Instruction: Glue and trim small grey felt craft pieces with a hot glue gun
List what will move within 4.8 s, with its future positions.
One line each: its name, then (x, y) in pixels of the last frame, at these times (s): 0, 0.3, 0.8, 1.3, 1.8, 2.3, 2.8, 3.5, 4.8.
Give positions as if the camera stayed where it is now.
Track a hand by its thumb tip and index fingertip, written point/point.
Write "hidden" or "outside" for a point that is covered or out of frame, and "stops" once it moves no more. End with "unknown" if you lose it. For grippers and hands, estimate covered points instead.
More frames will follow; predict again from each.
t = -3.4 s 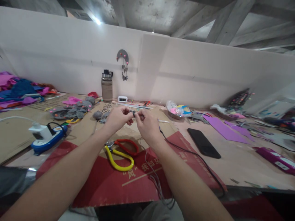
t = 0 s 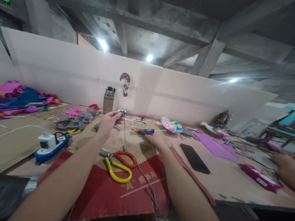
small grey felt piece with cord: (123, 114) (122, 113) (124, 114) (124, 115) (125, 115) (123, 114) (130, 117) (136, 123) (137, 126)
blue hot glue gun: (147, 132) (146, 117) (139, 120) (139, 120) (139, 120) (142, 128) (145, 134) hidden hidden
left hand: (123, 113)/(122, 113) (122, 113)/(121, 113) (123, 114)/(122, 115) (124, 114)/(124, 115) (125, 114)/(124, 116) (123, 114)/(122, 114) (129, 118)/(129, 117) (137, 122)/(136, 122) (138, 125)/(140, 125)
right hand: (147, 135)/(147, 136) (144, 127)/(144, 121) (139, 129)/(137, 124) stops

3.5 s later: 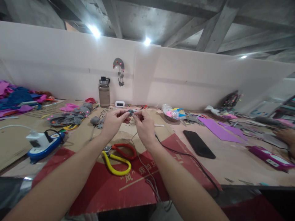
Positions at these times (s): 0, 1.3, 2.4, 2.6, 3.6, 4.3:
left hand: (131, 112)/(131, 112) (132, 115)/(136, 115) (133, 118)/(135, 118) (134, 119)/(135, 119) (133, 117)/(134, 120) (132, 117)/(131, 119)
right hand: (134, 115)/(134, 115) (136, 116)/(135, 120) stops

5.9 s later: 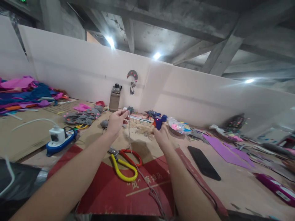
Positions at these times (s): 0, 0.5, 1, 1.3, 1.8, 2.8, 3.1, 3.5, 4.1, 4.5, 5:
small grey felt piece with cord: (130, 110) (131, 111) (132, 111) (132, 111) (132, 111) (133, 113) (139, 116) (143, 120) (145, 121) stops
blue hot glue gun: (157, 118) (147, 119) (145, 120) (146, 120) (146, 120) (149, 128) (146, 133) hidden hidden hidden hidden
left hand: (130, 112)/(129, 112) (131, 112)/(130, 114) (131, 112)/(131, 115) (131, 112)/(131, 115) (132, 113)/(131, 115) (133, 114)/(132, 114) (138, 117)/(137, 117) (142, 120)/(141, 120) (145, 123)/(146, 121) (145, 123)/(146, 122) (144, 124)/(145, 124)
right hand: (154, 128)/(154, 124) (145, 127)/(145, 124) (144, 128)/(143, 125) (144, 128)/(143, 125) (144, 128)/(143, 123) (150, 133)/(151, 134) (150, 124)/(151, 124) (144, 123)/(145, 124) (148, 122)/(145, 124) stops

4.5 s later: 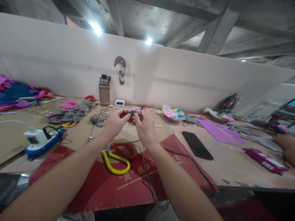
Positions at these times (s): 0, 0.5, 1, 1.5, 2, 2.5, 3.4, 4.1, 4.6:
left hand: (132, 114)/(134, 113) (132, 116)/(134, 115) (132, 115)/(133, 117) (131, 115)/(133, 117) (132, 117)/(133, 117) (132, 117)/(130, 117) (132, 116)/(130, 118) (133, 117)/(132, 119) (133, 118)/(131, 120)

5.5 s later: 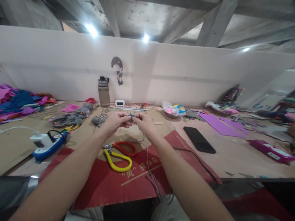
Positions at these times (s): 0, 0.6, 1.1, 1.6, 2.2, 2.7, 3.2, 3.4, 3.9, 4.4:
small grey felt piece with cord: (132, 117) (122, 112) (119, 111) (113, 107) (99, 101) (110, 106) (111, 105) (111, 105) (112, 106) (113, 108)
scissors with red and yellow handles: (117, 154) (117, 154) (117, 154) (113, 157) (116, 142) (139, 115) (132, 121) (133, 117) stops
left hand: (132, 116)/(131, 119) (124, 112)/(122, 115) (120, 111)/(118, 111) (114, 107)/(113, 108) (99, 101)/(97, 102) (110, 106)/(109, 107) (110, 105)/(110, 106) (111, 105)/(111, 106) stops
right hand: (133, 118)/(134, 120) (131, 120)/(132, 123) (134, 120)/(133, 120) (117, 163)/(114, 149) (126, 151)/(118, 147) (129, 120)/(130, 107) (130, 124)/(128, 115) (137, 123)/(134, 113) (142, 121)/(136, 111) (141, 121)/(134, 112)

